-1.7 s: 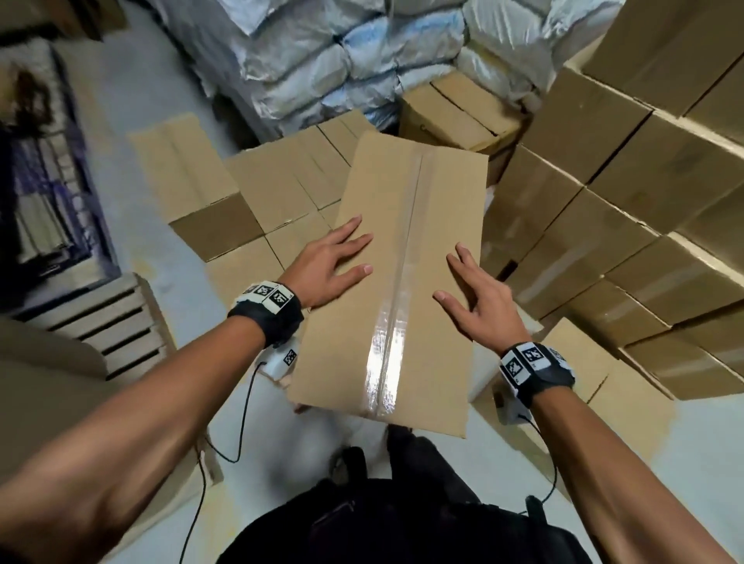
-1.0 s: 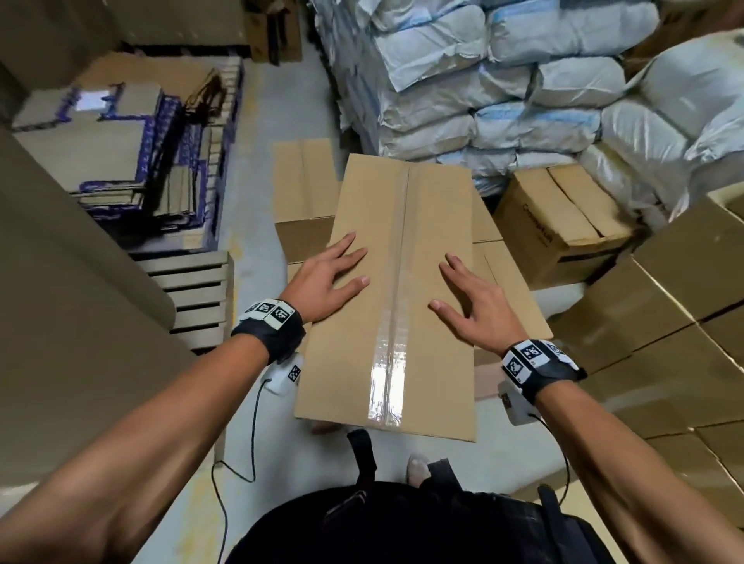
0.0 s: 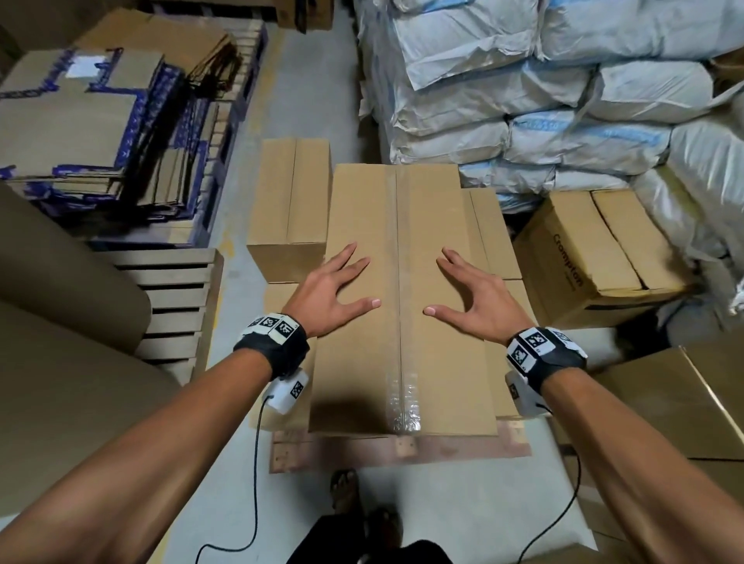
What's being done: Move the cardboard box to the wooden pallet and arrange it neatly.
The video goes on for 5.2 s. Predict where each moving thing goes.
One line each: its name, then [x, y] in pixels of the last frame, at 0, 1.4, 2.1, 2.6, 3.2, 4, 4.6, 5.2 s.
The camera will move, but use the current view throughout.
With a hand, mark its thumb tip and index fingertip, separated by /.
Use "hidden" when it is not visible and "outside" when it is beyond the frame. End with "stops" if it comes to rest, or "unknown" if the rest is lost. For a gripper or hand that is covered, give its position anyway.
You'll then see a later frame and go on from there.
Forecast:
taped brown cardboard box: [400, 297] [391, 220] [377, 212] [369, 214] [363, 208] [365, 201] stops
left hand: [377, 299]/[368, 257] [362, 200]/[358, 176] [350, 198]/[345, 179] [343, 224]/[340, 202] [337, 261]/[335, 226] [333, 251]/[332, 224] [332, 249]/[333, 225] [336, 254]/[335, 250]
right hand: [429, 308]/[442, 255] [397, 202]/[407, 178] [380, 197]/[387, 180] [375, 212]/[384, 200] [368, 257]/[383, 225] [369, 249]/[380, 219] [370, 247]/[379, 218] [380, 267]/[379, 259]

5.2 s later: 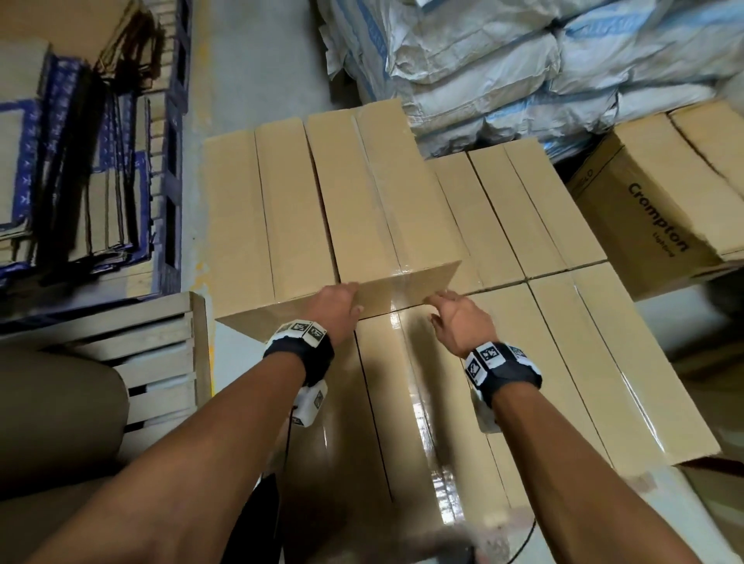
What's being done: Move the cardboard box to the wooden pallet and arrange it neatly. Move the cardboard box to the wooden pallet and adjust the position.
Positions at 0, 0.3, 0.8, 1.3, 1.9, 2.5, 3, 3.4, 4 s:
left hand: [357, 307]/[353, 297] [428, 449]/[420, 418] outside outside unknown
right hand: [432, 315]/[426, 299] [517, 446]/[507, 419] outside outside unknown

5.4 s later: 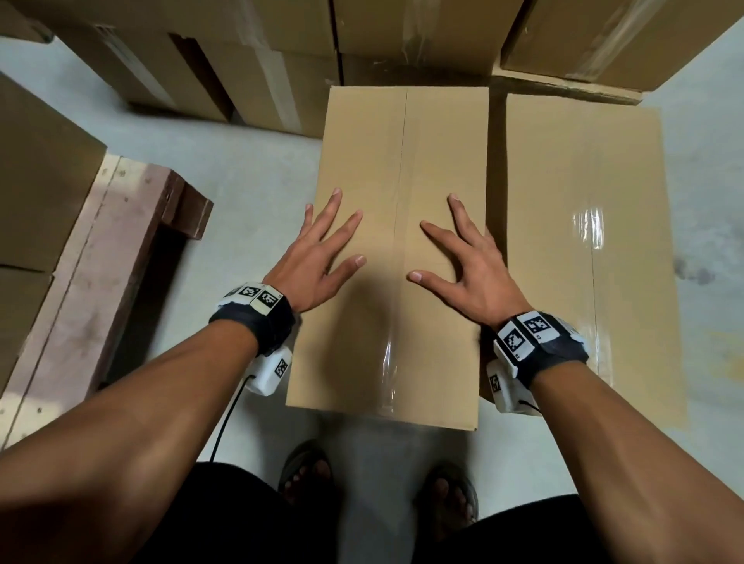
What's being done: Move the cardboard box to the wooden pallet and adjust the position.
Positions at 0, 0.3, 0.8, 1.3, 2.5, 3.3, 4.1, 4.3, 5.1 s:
taped brown cardboard box: [395, 250] [391, 260] [529, 356] hidden hidden hidden hidden hidden hidden
left hand: [361, 258]/[358, 214] [350, 284]/[341, 228] unknown
right hand: [414, 270]/[428, 222] [418, 286]/[429, 235] unknown

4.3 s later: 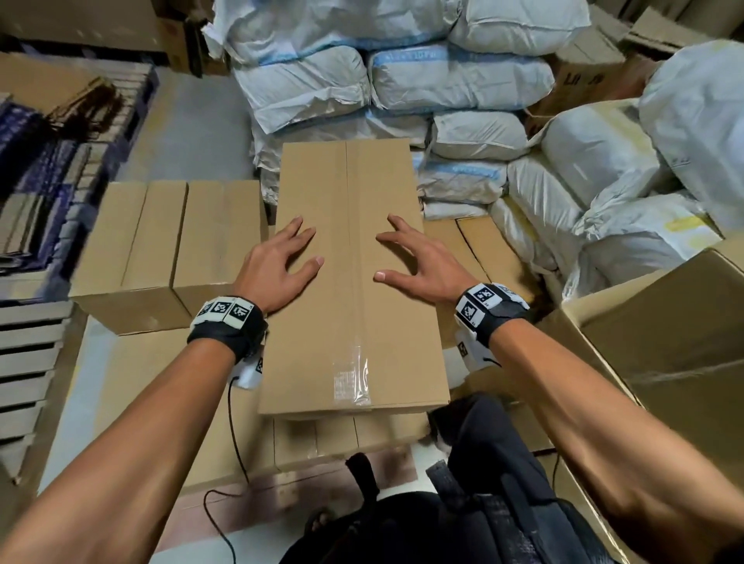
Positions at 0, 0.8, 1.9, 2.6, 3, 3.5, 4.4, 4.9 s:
taped brown cardboard box: [351, 270] [336, 254] [301, 252] [298, 249] [297, 245] [297, 240] stops
left hand: [319, 258]/[312, 228] [330, 213]/[321, 199] [296, 237]/[284, 225] [276, 294]/[261, 258] [273, 292]/[260, 259] [268, 287]/[261, 259] [277, 296]/[274, 282] [313, 340]/[308, 330]
right hand: [378, 275]/[380, 235] [367, 218]/[361, 204] [319, 248]/[317, 231] [324, 254]/[329, 232] [322, 248]/[326, 226] [321, 245]/[326, 222] [336, 275]/[327, 267] [360, 334]/[352, 329]

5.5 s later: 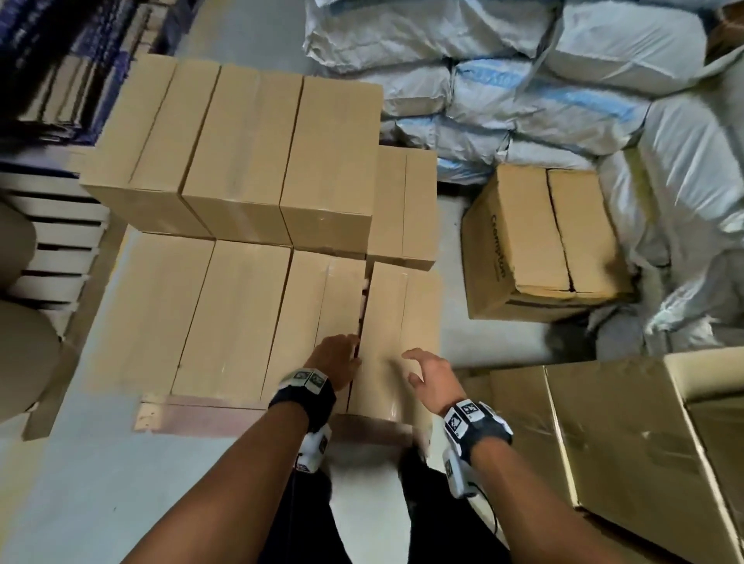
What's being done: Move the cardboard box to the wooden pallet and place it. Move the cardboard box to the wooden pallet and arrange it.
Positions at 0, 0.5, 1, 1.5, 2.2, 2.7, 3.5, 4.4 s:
taped brown cardboard box: [398, 340] [398, 340] [405, 331] [404, 335] [398, 327] [400, 324] [399, 323] [396, 329]
left hand: [357, 358]/[356, 339] [333, 397]/[335, 374] [342, 417]/[345, 372] [345, 419]/[351, 373] [347, 416]/[352, 372] [348, 413]/[353, 369] [351, 410]/[354, 372] [323, 550]/[328, 524]
right hand: [413, 374]/[405, 358] [407, 400]/[410, 370] [375, 422]/[395, 369] [379, 424]/[396, 374] [397, 417]/[393, 379] [397, 416]/[393, 378] [394, 414]/[391, 385] outside

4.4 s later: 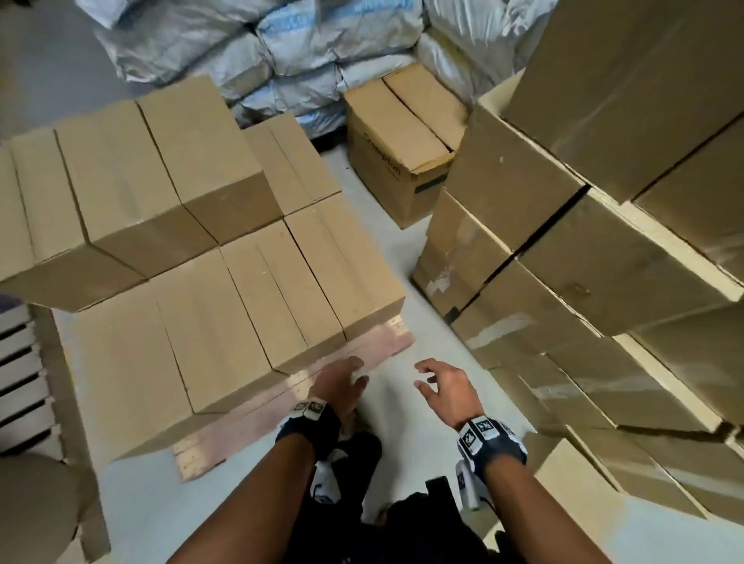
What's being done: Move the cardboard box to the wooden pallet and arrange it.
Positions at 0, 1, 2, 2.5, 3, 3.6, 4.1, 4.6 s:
taped brown cardboard box: [575, 494] [575, 494] [575, 494] [575, 494] [575, 494] [546, 518] [546, 540] outside
left hand: [364, 379]/[360, 369] outside outside outside outside/[550, 546] [528, 529]/[536, 506] [531, 553]/[538, 528] outside
right hand: [418, 383]/[416, 370] outside outside outside outside [546, 558]/[562, 544] outside outside

